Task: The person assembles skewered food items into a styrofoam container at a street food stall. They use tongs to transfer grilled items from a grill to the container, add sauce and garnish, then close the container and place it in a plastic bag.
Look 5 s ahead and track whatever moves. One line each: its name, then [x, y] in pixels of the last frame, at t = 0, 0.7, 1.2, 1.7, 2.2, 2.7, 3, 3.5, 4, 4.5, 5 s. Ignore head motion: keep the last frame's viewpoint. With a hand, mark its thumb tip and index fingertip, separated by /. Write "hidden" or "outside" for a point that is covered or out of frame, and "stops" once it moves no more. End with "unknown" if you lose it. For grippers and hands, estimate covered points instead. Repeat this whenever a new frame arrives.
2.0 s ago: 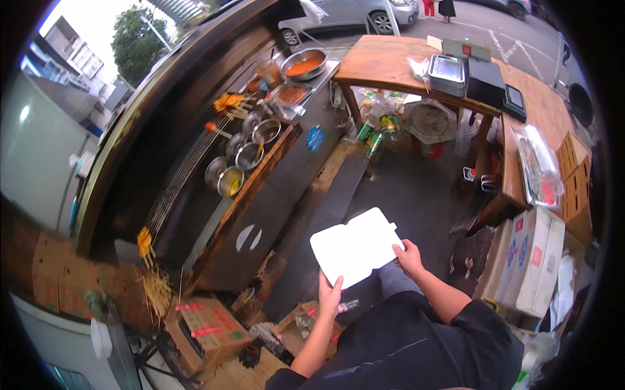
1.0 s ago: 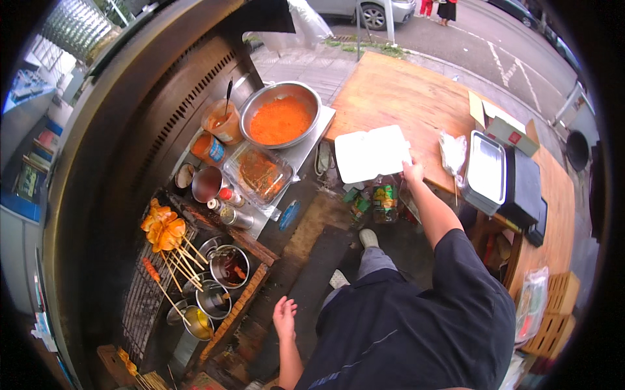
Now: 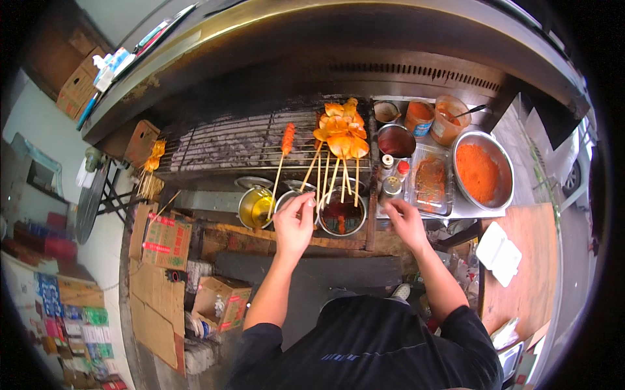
pair of potato slice skewers: [348, 133] [351, 133] [364, 124] [484, 201] [512, 260] [503, 261] [505, 260] stops
left hand: [310, 200]/[311, 193] [314, 185]/[312, 176] [312, 184]/[307, 175] [407, 250]/[413, 244] [453, 294]/[456, 292] [452, 294]/[453, 291] [438, 295]/[439, 293] [478, 293]/[477, 295] [474, 295]/[472, 297] [474, 282]/[468, 285] [476, 258]/[475, 252]
right hand: [388, 205]/[385, 205] [355, 182]/[352, 191] [366, 184]/[363, 191] [454, 251]/[447, 254] [484, 287]/[481, 289] [481, 292]/[478, 294] [483, 293]/[480, 293] [487, 294]/[485, 295] [485, 295]/[482, 297] [481, 285]/[477, 288] [480, 281]/[475, 284]

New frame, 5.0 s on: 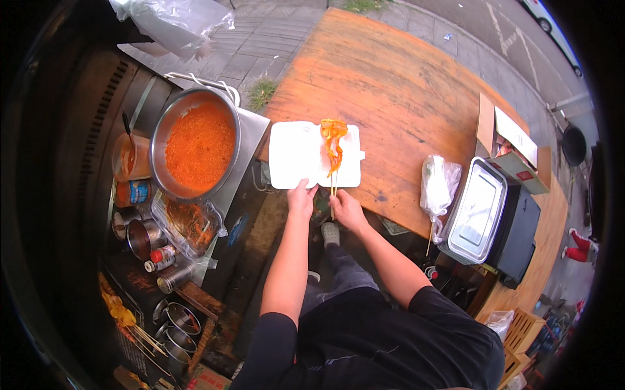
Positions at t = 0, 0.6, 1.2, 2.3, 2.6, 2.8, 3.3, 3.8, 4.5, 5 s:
pair of potato slice skewers: [334, 144] [322, 150] stops
metal tongs with teal grips: hidden hidden hidden hidden hidden outside [131, 323] [129, 322] [119, 312] [123, 317]
left hand: [306, 179]/[302, 172] [305, 180]/[308, 181] [285, 277]/[284, 264] [211, 365]/[202, 356] [179, 359]/[173, 353] [156, 348]/[155, 343] [155, 336]/[156, 329] stops
right hand: [333, 196]/[334, 201] [335, 197]/[338, 201] [248, 251]/[250, 245] unknown

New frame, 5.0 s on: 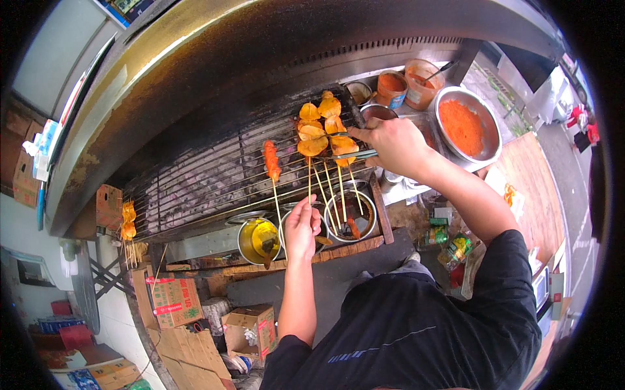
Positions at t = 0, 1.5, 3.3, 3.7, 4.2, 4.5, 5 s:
potato slice skewer: [311, 131] [309, 130] [515, 202] stops
metal tongs with teal grips: [347, 145] [346, 147] [518, 230] [511, 231] [510, 232] [509, 237] [521, 221]
left hand: [308, 203]/[312, 195] [314, 200]/[317, 190] [493, 236]/[494, 234] [489, 243]/[487, 240] [487, 250]/[486, 246] [487, 250]/[486, 247] [447, 266]/[447, 262]
right hand: [371, 164]/[352, 127] [364, 167]/[355, 131] [515, 245]/[523, 232] [509, 247]/[518, 235] [508, 249]/[517, 237] [508, 254]/[515, 242] [520, 241]/[528, 218]

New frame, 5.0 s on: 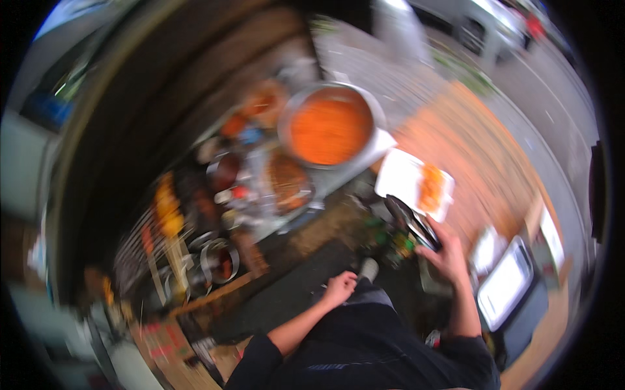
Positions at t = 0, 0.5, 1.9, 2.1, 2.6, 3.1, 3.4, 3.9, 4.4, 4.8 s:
potato slice skewer: hidden hidden [169, 203] [169, 196] [377, 179] [436, 188] stops
metal tongs with teal grips: [413, 222] [20, 228] hidden hidden hidden hidden hidden hidden hidden hidden
left hand: [354, 281]/[355, 277] [268, 300]/[268, 286] [188, 262]/[196, 255] [188, 277]/[203, 269] [299, 283]/[307, 285] [335, 283]/[341, 286] [330, 288]/[336, 289] [221, 326]/[221, 321] [122, 310]/[120, 311] [116, 306]/[117, 306]
right hand: [416, 251]/[428, 213] [28, 231]/[23, 203] [191, 246]/[198, 249] [199, 246]/[205, 247] [372, 245]/[373, 245] [420, 232]/[421, 235] [423, 230]/[424, 233] [338, 261]/[338, 259] [271, 310]/[275, 309] [273, 307]/[279, 306]

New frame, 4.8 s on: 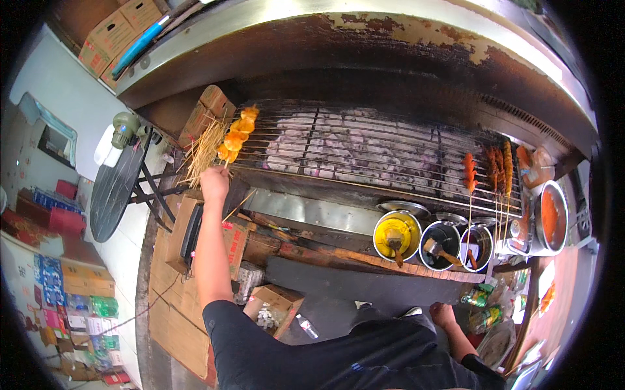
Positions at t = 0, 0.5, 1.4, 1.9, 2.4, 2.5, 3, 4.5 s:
bunch of potato slice skewers: [237, 135] [229, 139] [462, 139] [495, 162] [502, 166] [502, 166] [502, 166] [553, 225]
left hand: [226, 169]/[224, 169] [210, 168]/[206, 166] [424, 182]/[425, 181] [485, 200]/[477, 195] [455, 206]/[449, 200] [443, 206]/[440, 205] [455, 207]/[449, 198] [523, 268]/[523, 264]
right hand: [431, 308]/[432, 311] [420, 313]/[420, 314] [436, 307]/[436, 305] [464, 313]/[463, 311] [472, 301]/[471, 300] [475, 297]/[474, 297] [514, 227]/[509, 226] [529, 278]/[526, 274]

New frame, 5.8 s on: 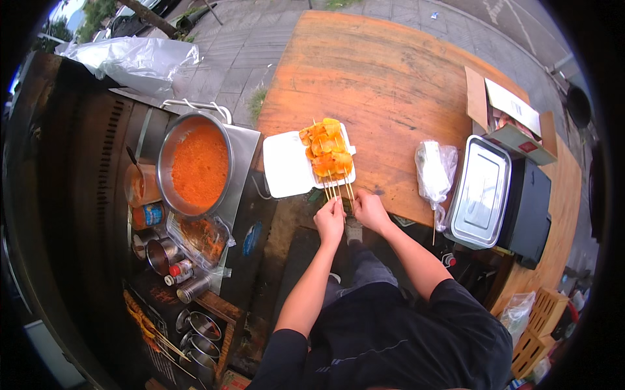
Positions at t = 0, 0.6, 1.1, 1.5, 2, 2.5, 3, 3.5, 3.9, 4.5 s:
potato slice skewer: [142, 320] [142, 320] [142, 320] [142, 320] [142, 320] [142, 320] [138, 322] [239, 233] [300, 167] [302, 159]
left hand: [338, 199]/[340, 198] [344, 196]/[345, 195] [354, 194]/[356, 200] [355, 218]/[357, 223] [287, 265]/[286, 259] [168, 353]/[166, 353] [169, 342]/[172, 338] [263, 289]/[264, 282] [310, 227]/[310, 222] [316, 212]/[315, 209]
right hand: [356, 200]/[358, 201] [355, 200]/[358, 201] [360, 195]/[360, 197] [359, 186]/[360, 185] [361, 179]/[364, 177] [321, 217]/[322, 212] [280, 274]/[279, 269] [339, 212]/[342, 209] [332, 206]/[338, 202] [332, 203]/[335, 206]

